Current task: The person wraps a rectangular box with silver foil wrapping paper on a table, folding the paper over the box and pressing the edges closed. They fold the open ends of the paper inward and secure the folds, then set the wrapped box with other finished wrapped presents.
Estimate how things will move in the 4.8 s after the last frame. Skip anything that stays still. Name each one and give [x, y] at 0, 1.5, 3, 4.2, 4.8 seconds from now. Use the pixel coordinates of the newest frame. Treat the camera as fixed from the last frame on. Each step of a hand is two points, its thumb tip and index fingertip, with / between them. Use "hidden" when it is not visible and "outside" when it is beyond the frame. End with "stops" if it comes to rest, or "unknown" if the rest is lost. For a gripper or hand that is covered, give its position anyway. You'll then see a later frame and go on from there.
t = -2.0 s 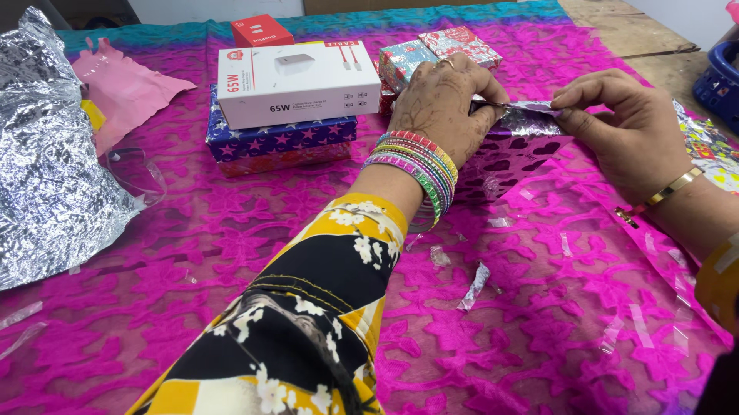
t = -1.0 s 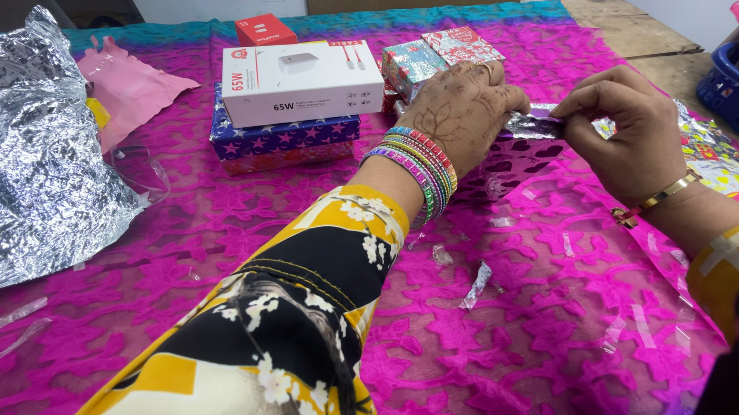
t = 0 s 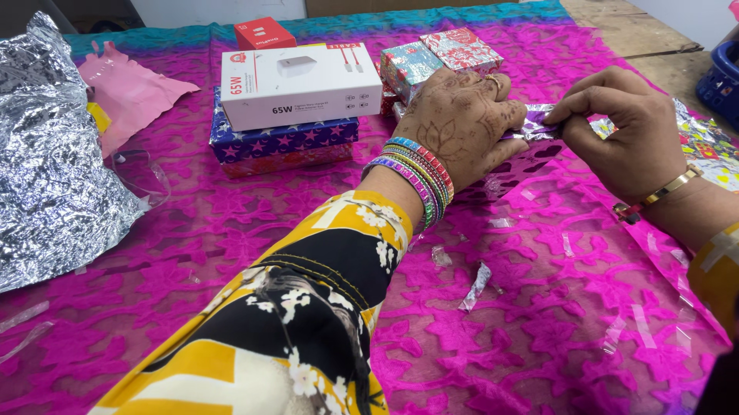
box in pink heart-patterned foil paper: [520, 159] [531, 147] [538, 157] stops
small piece of clear tape: [500, 224] [500, 224] [500, 224] [499, 220] [530, 212]
left hand: [526, 149]/[512, 120] [516, 126]/[555, 100] [511, 153]/[561, 120] [529, 146]/[561, 114] [524, 143]/[560, 112]
right hand: [568, 115]/[556, 117] [600, 106]/[594, 86] [596, 219]/[585, 212] [521, 226]/[525, 223] [555, 206]/[548, 209]

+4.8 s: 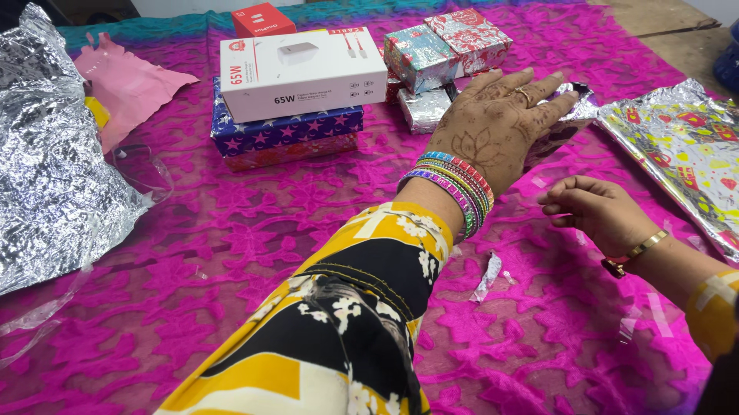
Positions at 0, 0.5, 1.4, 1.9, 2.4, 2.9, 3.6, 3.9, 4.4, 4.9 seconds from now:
box in pink heart-patterned foil paper: [550, 136] [547, 135] [564, 80] [565, 88] [569, 86] [575, 91] [565, 75] [568, 78] [569, 87] [570, 87]
small piece of clear tape: [540, 198] [576, 169] [605, 118] [585, 121] [593, 113] [601, 123] [605, 118] [608, 126] [597, 123] [597, 124]
left hand: [533, 127]/[571, 92] [524, 136]/[563, 88] [597, 91]/[552, 100] [574, 110]/[546, 108] [584, 115]/[556, 112] [592, 113]/[562, 105] [584, 93]/[541, 91] [595, 102]/[535, 86] [576, 116]/[553, 100] [573, 111]/[556, 98]
right hand: [562, 192]/[554, 195] [600, 154]/[591, 162] [619, 111]/[610, 122] [598, 125]/[580, 133] [591, 121]/[577, 117] [586, 127]/[595, 119] [641, 109]/[618, 120] [606, 125]/[593, 134] stops

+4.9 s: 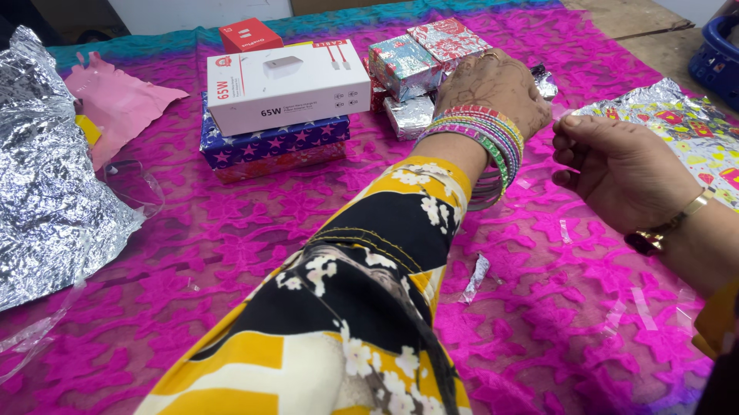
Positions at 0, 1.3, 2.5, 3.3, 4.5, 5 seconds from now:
left hand: [548, 108]/[532, 96] [568, 119]/[509, 86] [553, 108]/[507, 68] [552, 109]/[508, 71] [542, 112]/[513, 67] [535, 100]/[510, 68]
right hand: [576, 122]/[568, 132] [550, 136]/[566, 134] [560, 125]/[560, 122] [563, 125]/[557, 122] [561, 122]/[567, 129] [594, 115]/[583, 121]

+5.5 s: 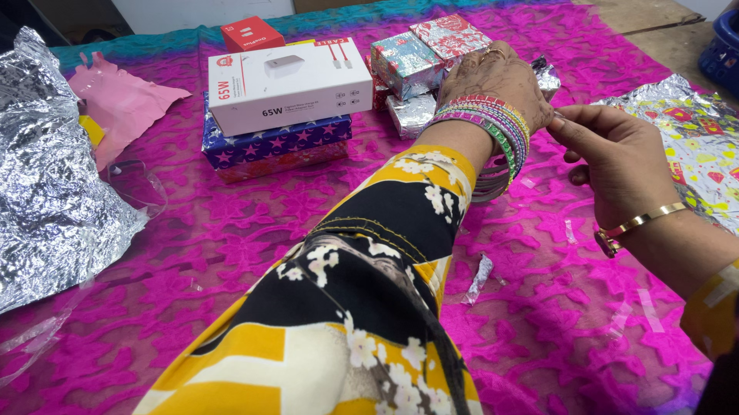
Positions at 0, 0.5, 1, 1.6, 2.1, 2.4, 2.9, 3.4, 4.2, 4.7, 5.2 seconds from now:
box in pink heart-patterned foil paper: [546, 78] [545, 76] [545, 76] [545, 77] [546, 78] [546, 79] [546, 79] [508, 153] stops
small piece of clear tape: [557, 107] [556, 106] hidden hidden hidden [573, 106] [598, 70] [592, 48] [570, 70] [558, 67] [546, 74]
left hand: [557, 113]/[523, 87] [552, 110]/[524, 87] [558, 114]/[523, 92] [551, 112]/[527, 92] [552, 113]/[528, 93] [548, 122]/[537, 111] [547, 113]/[538, 104] [546, 111]/[537, 107] [549, 113]/[542, 105] [548, 109]/[536, 106] [544, 107]/[532, 106]
right hand: [558, 125]/[556, 123] [566, 115]/[565, 117] [557, 117]/[561, 108] [578, 116]/[569, 116] [562, 120]/[563, 124] [590, 100]/[592, 106] [615, 65]/[631, 71] [621, 50]/[614, 41] [587, 57]/[579, 64] [573, 63]/[564, 74] [560, 80]/[555, 79]

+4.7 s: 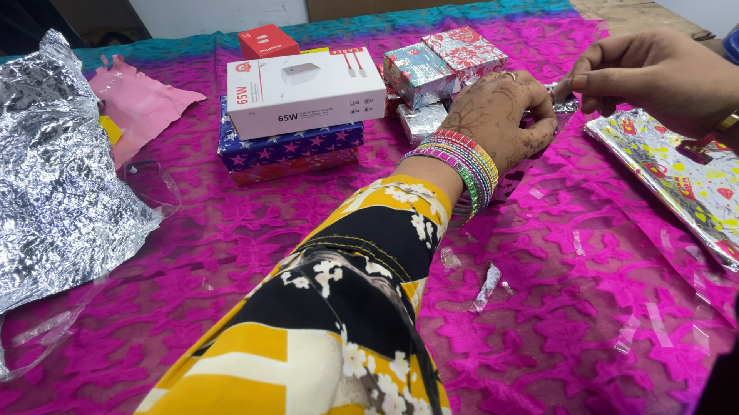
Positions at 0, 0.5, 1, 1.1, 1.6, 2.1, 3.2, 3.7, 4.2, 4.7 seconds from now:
small piece of clear tape: [566, 85] [554, 92] [550, 90] [550, 91] hidden hidden hidden hidden hidden [575, 91]
left hand: [553, 127]/[542, 124] [550, 125]/[538, 123] [551, 123]/[538, 122] [551, 123]/[538, 122] [555, 131]/[544, 125] [555, 131]/[544, 126] [558, 126]/[541, 124] [560, 115]/[538, 127] [558, 122]/[545, 121] [561, 112]/[544, 108]
right hand: [580, 82]/[572, 93] [567, 98]/[562, 97] [564, 103]/[566, 101] [557, 104]/[559, 95] [560, 95]/[568, 86] [552, 84]/[568, 89] [598, 97]/[599, 85] [553, 144]/[561, 110] [590, 105]/[563, 101] [604, 76]/[595, 80]

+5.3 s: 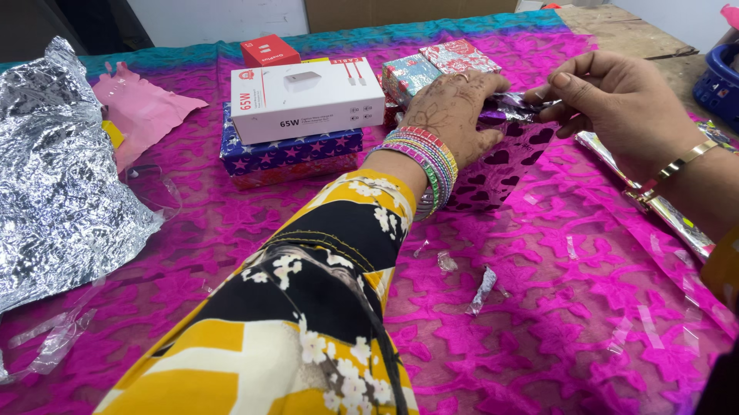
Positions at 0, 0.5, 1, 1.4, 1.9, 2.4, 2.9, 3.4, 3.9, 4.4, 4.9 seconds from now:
box in pink heart-patterned foil paper: [508, 152] [508, 156] [506, 154] [510, 153] [510, 152] [514, 153] [509, 153] [507, 155] [503, 156] [497, 158] [496, 161]
small piece of clear tape: [545, 88] [519, 91] [517, 100] [518, 99] [521, 97] [518, 96] [512, 96] [505, 101] hidden hidden hidden
left hand: [500, 133]/[507, 81] [502, 136]/[502, 107] [503, 134]/[503, 109] [508, 132]/[504, 113] [507, 128]/[502, 109] [506, 128]/[498, 113] [506, 127]/[497, 113] [505, 128]/[495, 113] [502, 128]/[489, 112] [497, 129]/[487, 104] [491, 130]/[499, 100]
right hand: [560, 76]/[552, 88] [528, 90]/[527, 85] [531, 104]/[531, 101] [534, 102]/[534, 98] [540, 99]/[533, 93] [542, 88]/[533, 87] [527, 93]/[526, 89] [518, 106]/[522, 97] [515, 117]/[513, 104] [508, 138]/[510, 120] [504, 142]/[503, 130]

